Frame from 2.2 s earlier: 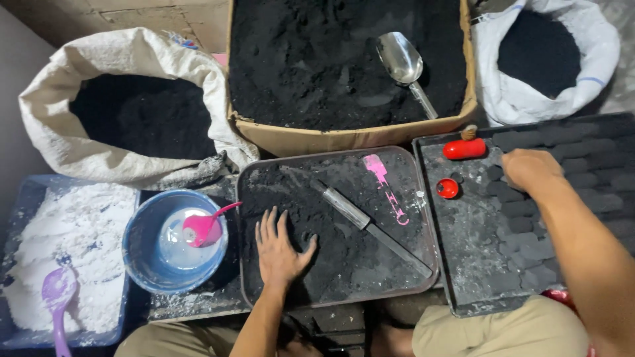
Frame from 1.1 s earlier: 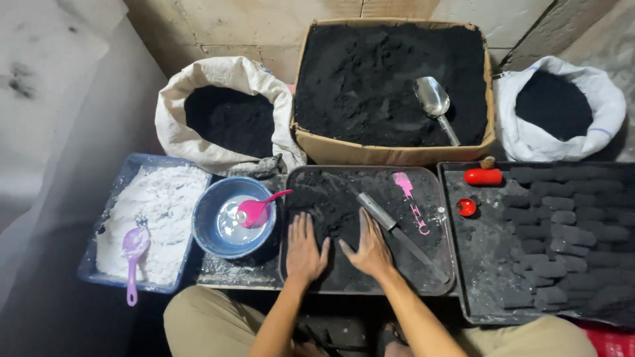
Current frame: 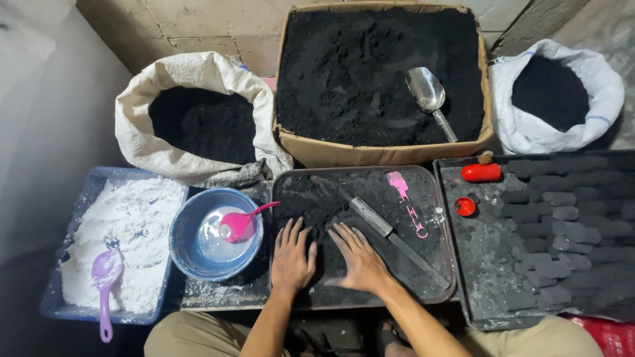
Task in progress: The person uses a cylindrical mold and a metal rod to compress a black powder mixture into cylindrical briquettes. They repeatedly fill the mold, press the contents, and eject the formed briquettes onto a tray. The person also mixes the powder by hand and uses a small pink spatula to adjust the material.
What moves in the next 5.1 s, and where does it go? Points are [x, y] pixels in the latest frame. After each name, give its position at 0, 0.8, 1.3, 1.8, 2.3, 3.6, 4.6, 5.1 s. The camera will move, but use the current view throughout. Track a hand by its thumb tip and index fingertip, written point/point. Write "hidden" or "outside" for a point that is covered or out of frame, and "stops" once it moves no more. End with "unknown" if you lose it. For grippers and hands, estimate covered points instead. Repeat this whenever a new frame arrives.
pile of black powder mixture: [319, 226] [319, 226] [308, 226] [328, 242] [333, 243] [324, 243] [330, 237] [336, 237]
left hand: [314, 244]/[310, 229] [315, 243]/[307, 226] [308, 243]/[297, 223] [318, 251]/[300, 225] [339, 244]/[329, 207] [311, 246]/[308, 224] stops
right hand: [322, 288]/[329, 230] [329, 230]/[328, 218] [312, 243]/[306, 233] [337, 267]/[354, 220] [343, 254]/[348, 228] [340, 259]/[329, 239] [345, 243]/[351, 215] [364, 244]/[378, 213]

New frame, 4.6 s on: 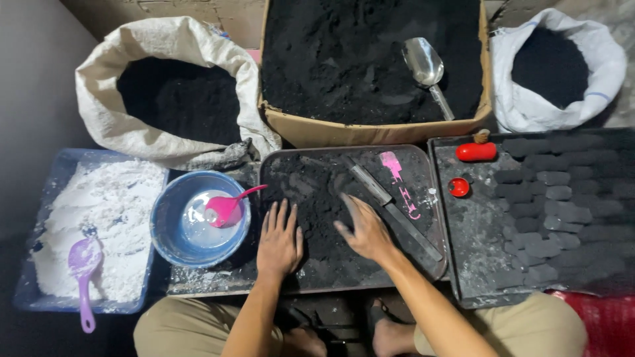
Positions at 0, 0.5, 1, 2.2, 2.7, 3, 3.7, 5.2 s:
pile of black powder mixture: [319, 220] [326, 220] [319, 215] [337, 228] [317, 225] [320, 219] [321, 223] [321, 217]
left hand: [301, 230]/[296, 207] [300, 230]/[295, 206] [299, 227]/[295, 206] [349, 242]/[341, 209] [326, 241]/[313, 212] [316, 237]/[310, 217] [312, 235]/[311, 214] [321, 234]/[312, 207]
right hand: [335, 226]/[341, 197] [355, 227]/[370, 195] [329, 214]/[342, 176] [343, 259]/[349, 214] [326, 249]/[325, 210] [335, 227]/[330, 207] [318, 246]/[332, 197] [323, 237]/[330, 201]

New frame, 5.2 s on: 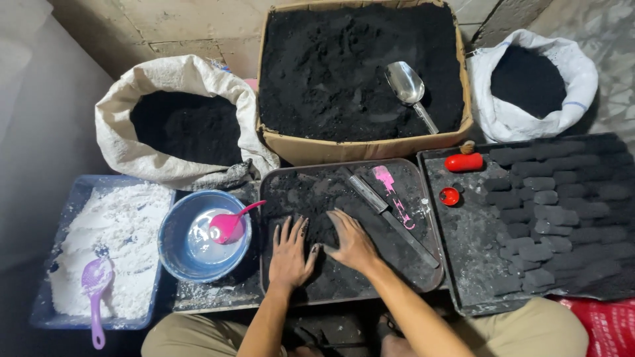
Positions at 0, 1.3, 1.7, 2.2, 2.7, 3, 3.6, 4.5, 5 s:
left hand: [319, 246]/[309, 221] [311, 243]/[308, 221] [324, 246]/[310, 216] [322, 232]/[319, 220] [313, 200]/[298, 182] [314, 222]/[318, 208] [307, 234]/[306, 214] [324, 241]/[316, 216] [323, 240]/[310, 214]
right hand: [321, 249]/[326, 215] [321, 257]/[325, 216] [327, 253]/[326, 219] [326, 249]/[334, 217] [349, 252]/[368, 219] [316, 261]/[333, 209] [336, 238]/[331, 220] [339, 237]/[347, 207] [362, 213]/[367, 200]

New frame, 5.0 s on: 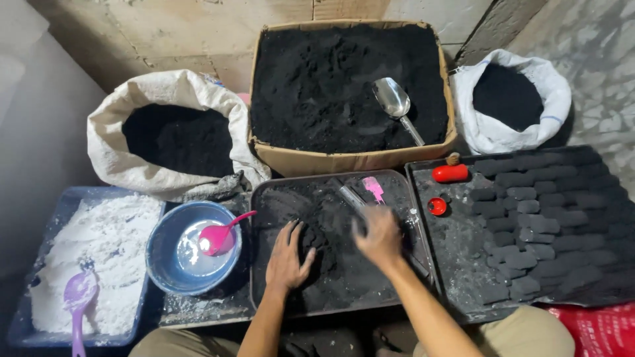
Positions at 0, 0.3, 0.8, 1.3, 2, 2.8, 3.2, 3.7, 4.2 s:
metal cylindrical mold: [357, 203] [353, 204] [313, 199] stops
long dark metal rod: [415, 265] [411, 256] [334, 200] [347, 192] stops
left hand: [313, 250]/[301, 224] [313, 249]/[301, 224] [314, 246]/[301, 223] [313, 245]/[299, 222] [314, 249]/[302, 224] [303, 245]/[300, 241] [326, 246]/[322, 222] [290, 247]/[292, 230] [289, 243]/[294, 228]
right hand: [352, 222]/[356, 210] [357, 217]/[359, 201] [332, 204]/[316, 191] [348, 213]/[360, 200] [357, 241]/[371, 216] [316, 247]/[317, 238] [316, 288]/[330, 236] [301, 284]/[312, 233] [310, 261]/[302, 233]

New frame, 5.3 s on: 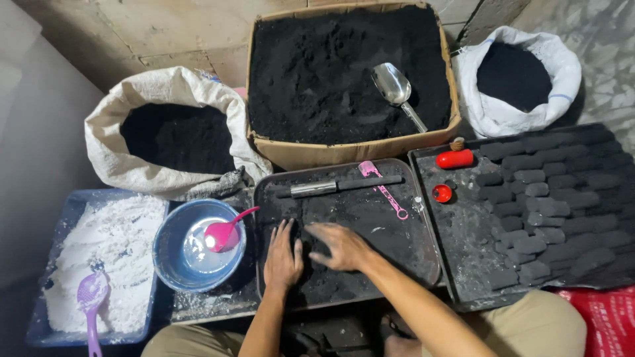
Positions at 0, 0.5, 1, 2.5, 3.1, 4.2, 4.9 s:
pile of black powder mixture: [307, 248] [307, 250] [302, 250] [303, 254] [336, 252] [303, 258] [303, 257]
left hand: [297, 241]/[293, 221] [298, 242]/[294, 222] [310, 251]/[295, 224] [299, 243]/[301, 229] [342, 254]/[336, 228] [301, 252]/[297, 229] [295, 244]/[298, 230]
right hand: [309, 258]/[309, 230] [314, 276]/[313, 234] [315, 264]/[298, 234] [309, 261]/[303, 237] [348, 266]/[344, 240] [311, 253]/[304, 244] [307, 259]/[304, 244]

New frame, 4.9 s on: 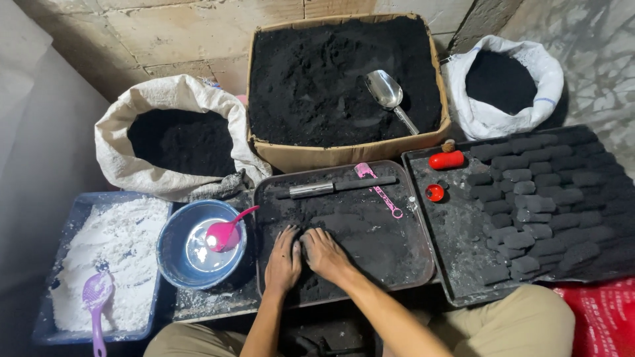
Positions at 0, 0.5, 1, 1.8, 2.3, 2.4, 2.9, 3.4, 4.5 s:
metal cylindrical mold: [312, 189] [312, 189] [312, 189] [312, 189] [312, 189] [320, 187] [321, 202] [352, 204] [343, 209]
long dark metal rod: [346, 185] [346, 185] [346, 185] [346, 185] [346, 185] [347, 183] [350, 195] [406, 173] [396, 220]
pile of black powder mixture: [303, 251] [304, 253] [304, 248] [303, 252] [296, 257] [296, 257] [296, 257] [296, 257] [289, 249]
left hand: [295, 241]/[298, 228] [299, 241]/[301, 231] [301, 244]/[295, 222] [301, 243]/[298, 226] [320, 211]/[312, 181] [323, 207]/[318, 178] [315, 211]/[320, 196] [352, 216]/[350, 198] [333, 226]/[324, 217]
right hand: [307, 256]/[304, 242] [309, 255]/[303, 237] [304, 243]/[305, 214] [305, 259]/[300, 235] [367, 210]/[368, 208] [367, 209]/[369, 208] [363, 188]/[373, 198] [417, 143]/[409, 150] [402, 211]/[395, 217]

